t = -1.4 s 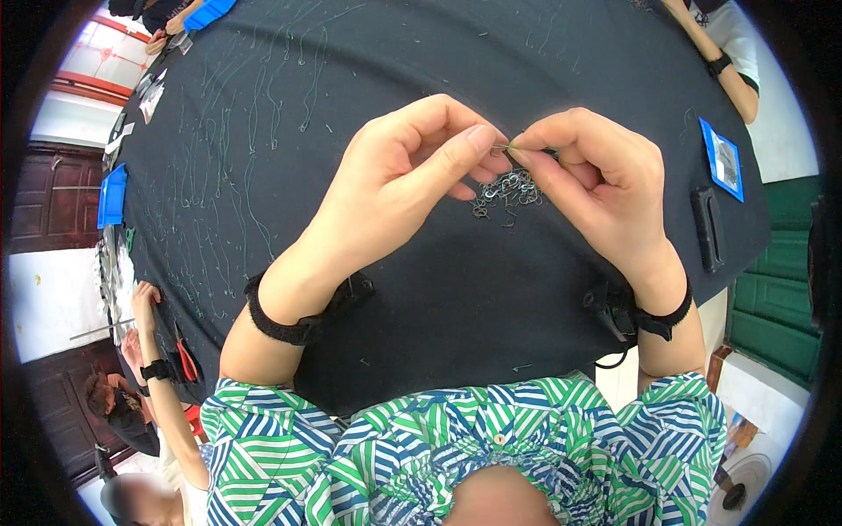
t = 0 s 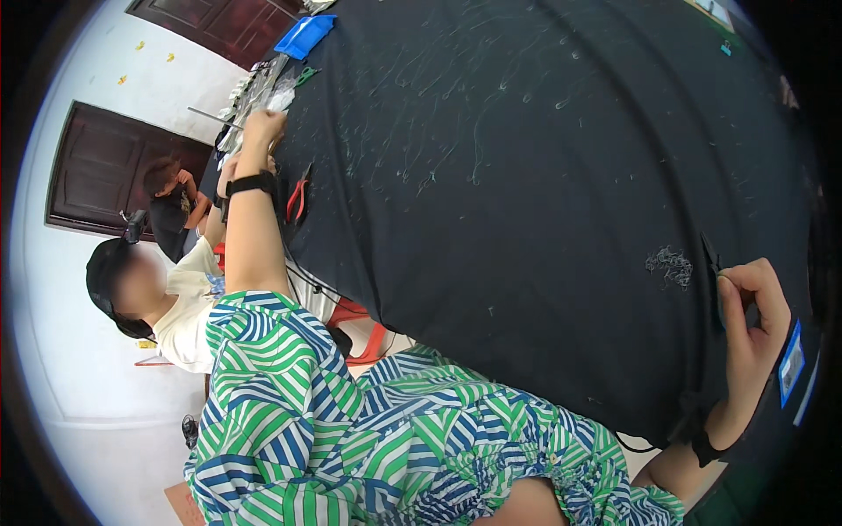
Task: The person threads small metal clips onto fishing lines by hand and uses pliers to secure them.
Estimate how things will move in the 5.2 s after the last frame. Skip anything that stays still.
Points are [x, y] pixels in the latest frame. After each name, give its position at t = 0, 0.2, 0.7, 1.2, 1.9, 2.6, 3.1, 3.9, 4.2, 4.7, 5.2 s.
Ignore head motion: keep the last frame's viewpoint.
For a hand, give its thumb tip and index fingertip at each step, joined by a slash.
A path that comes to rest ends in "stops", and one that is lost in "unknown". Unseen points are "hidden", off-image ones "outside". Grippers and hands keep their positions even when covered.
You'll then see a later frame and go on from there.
green fishing line: hidden hidden hidden hidden hidden [664, 210] [662, 213] [666, 212] [664, 213] [614, 221] [586, 295]
small metal clip with short line: [718, 272] [713, 269] [722, 271] [751, 251] hidden hidden hidden hidden hidden hidden hidden
left hand: [283, 116]/[279, 127] [303, 137]/[300, 146] [341, 112]/[327, 108] [630, 297]/[624, 289] unknown
right hand: [727, 282]/[729, 283] [722, 277]/[723, 280] [733, 275]/[731, 281] [756, 261]/[759, 257] [749, 215]/[751, 201] [677, 220]/[686, 211] [672, 229]/[679, 215] [674, 231]/[681, 224] [670, 219]/[667, 220] [633, 281]/[636, 273] [664, 238]/[665, 240]

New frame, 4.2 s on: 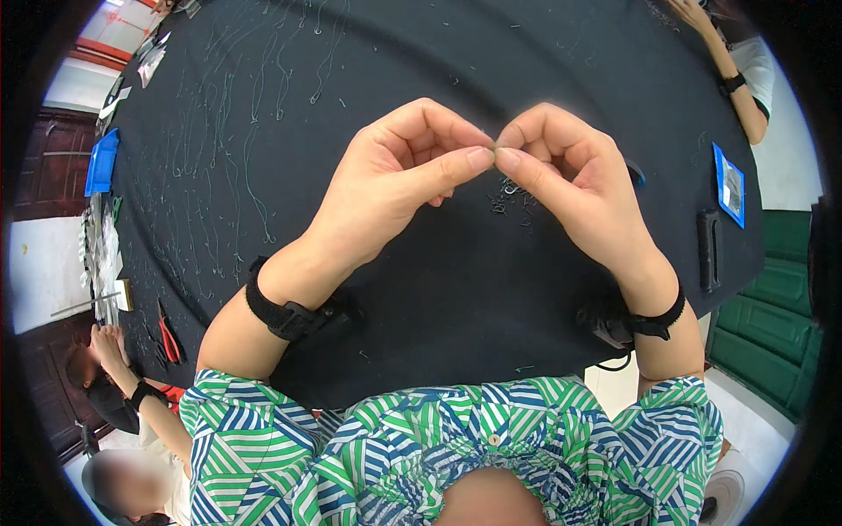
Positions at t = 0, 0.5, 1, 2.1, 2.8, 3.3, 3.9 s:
green fishing line: [495, 154] [430, 211] [447, 308] [429, 248] stops
left hand: [475, 158]/[479, 148] [415, 95]/[427, 90] [478, 182]/[473, 148] [477, 163]/[482, 170] [456, 144]/[459, 154] stops
right hand: [505, 158]/[504, 158] [495, 260]/[495, 245] [509, 185]/[513, 182] [515, 184]/[520, 179] [546, 198]/[548, 188] [522, 201]/[521, 186] [540, 192]/[545, 182]

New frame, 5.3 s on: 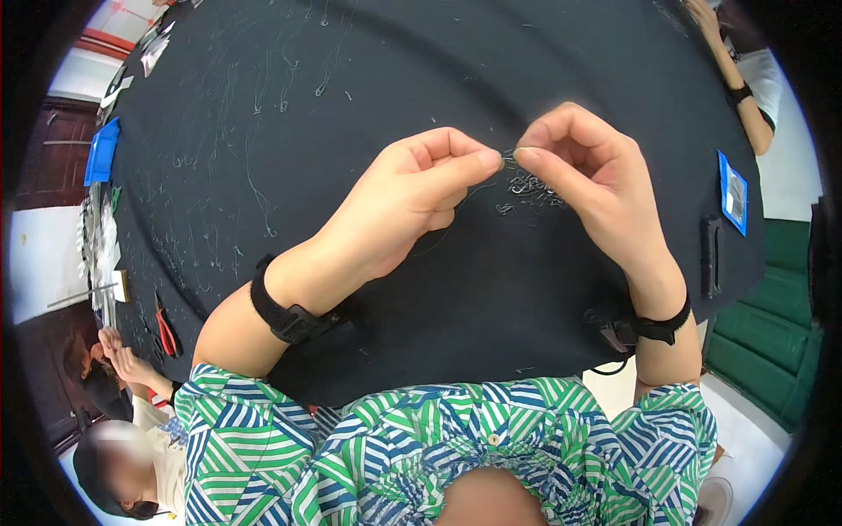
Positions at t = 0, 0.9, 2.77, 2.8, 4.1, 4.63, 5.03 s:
small metal hook clip: [513, 155] [511, 156] [524, 184] [525, 185] hidden [516, 186] [514, 180]
left hand: [493, 156]/[489, 167] [494, 159]/[487, 164] [516, 172]/[511, 181] [516, 173]/[511, 181] [514, 172]/[520, 188] [499, 179]/[500, 192] [501, 177]/[502, 189]
right hand: [528, 158]/[527, 151] [522, 156]/[512, 161] [536, 191]/[541, 186] [537, 191]/[542, 187] [540, 192]/[549, 178] [525, 198]/[537, 178] [530, 191]/[531, 175]

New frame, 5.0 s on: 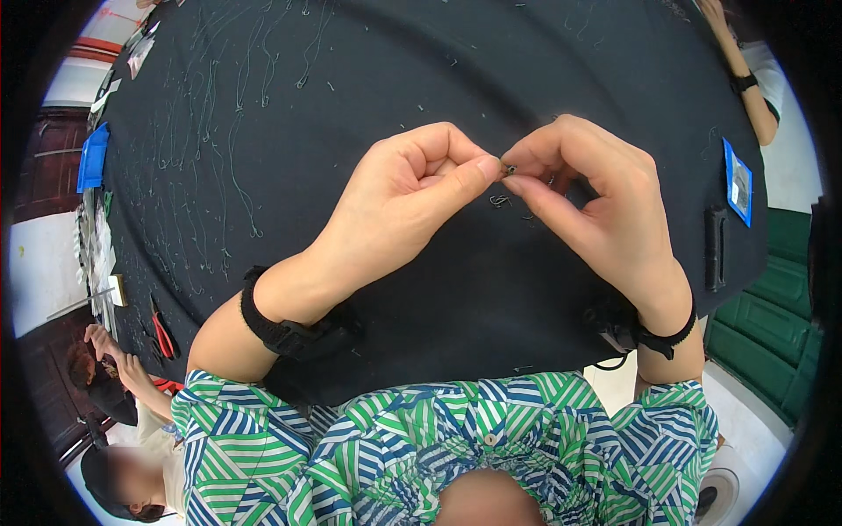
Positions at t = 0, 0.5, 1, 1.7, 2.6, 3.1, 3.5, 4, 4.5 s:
green fishing line: hidden hidden hidden hidden hidden hidden hidden [441, 238] [539, 139]
small metal hook clip: [508, 170] [502, 173] [501, 171] [502, 170] [503, 171] [503, 171] [502, 169] [518, 118] [474, 89]
right hand: [526, 181]/[526, 163] [523, 184]/[531, 170] [523, 182]/[533, 170] [521, 183]/[534, 168] [526, 180]/[535, 170] [526, 178]/[535, 168] [523, 174]/[533, 165] [563, 106]/[484, 124] [645, 109]/[609, 122]

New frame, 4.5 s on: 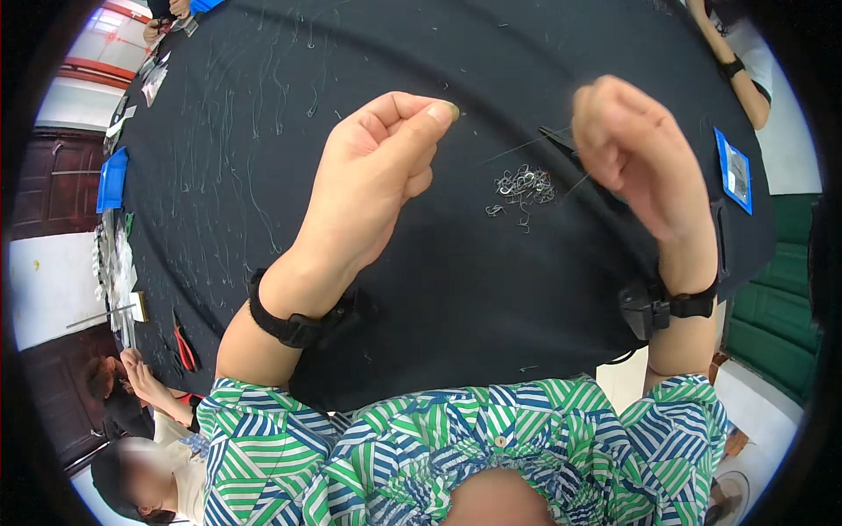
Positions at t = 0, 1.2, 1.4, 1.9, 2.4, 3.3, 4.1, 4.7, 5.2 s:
green fishing line: [516, 149] [474, 198] [469, 195] [471, 214] [470, 217] [472, 216] hidden hidden hidden
small metal hook clip: [455, 110] [492, 154] [489, 155] [501, 163] [504, 162] [503, 168] stops
left hand: [444, 109]/[451, 117] [478, 156]/[478, 161] [477, 157]/[473, 160] [487, 170]/[484, 176] [488, 169]/[487, 172] [491, 173]/[486, 177] [492, 169]/[483, 179] stops
right hand: [610, 107]/[579, 124] [537, 141]/[532, 133] [532, 143]/[534, 138] [524, 157]/[527, 149] [522, 163]/[524, 153] [524, 172]/[525, 162] [511, 182]/[514, 159] [524, 173]/[520, 163] [528, 174]/[524, 165]

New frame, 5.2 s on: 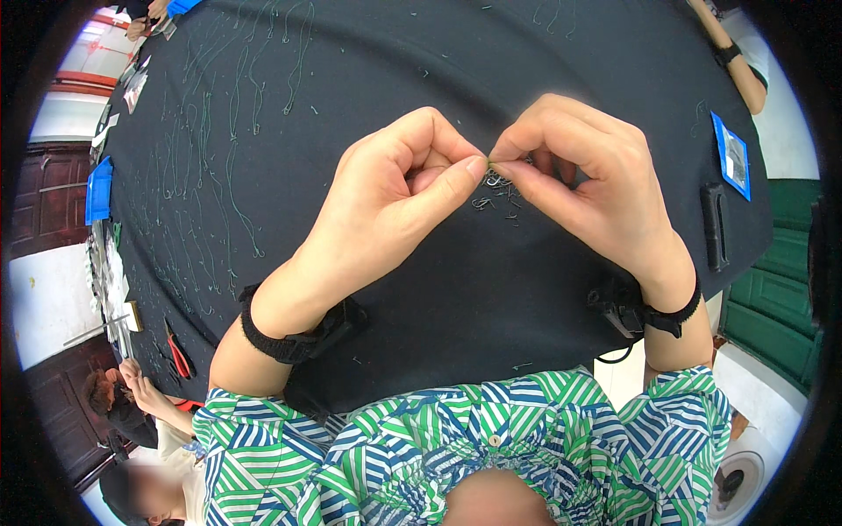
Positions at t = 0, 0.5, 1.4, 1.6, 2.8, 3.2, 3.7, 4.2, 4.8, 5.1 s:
green fishing line: hidden hidden [470, 189] [469, 191] [478, 154] [471, 146] [444, 180] [454, 161] [472, 144] [475, 145]
small metal hook clip: [488, 163] [489, 163] [476, 153] [467, 143] [477, 154] [471, 147] [455, 129] [460, 129] [472, 145] [478, 153]
left hand: [478, 168]/[465, 172] [476, 168]/[465, 169] [461, 147]/[459, 157] [449, 136]/[451, 143] [463, 160]/[451, 161] [463, 159]/[446, 164] [448, 135]/[436, 142] [450, 135]/[437, 141] [457, 160]/[443, 165] [459, 163]/[447, 164]

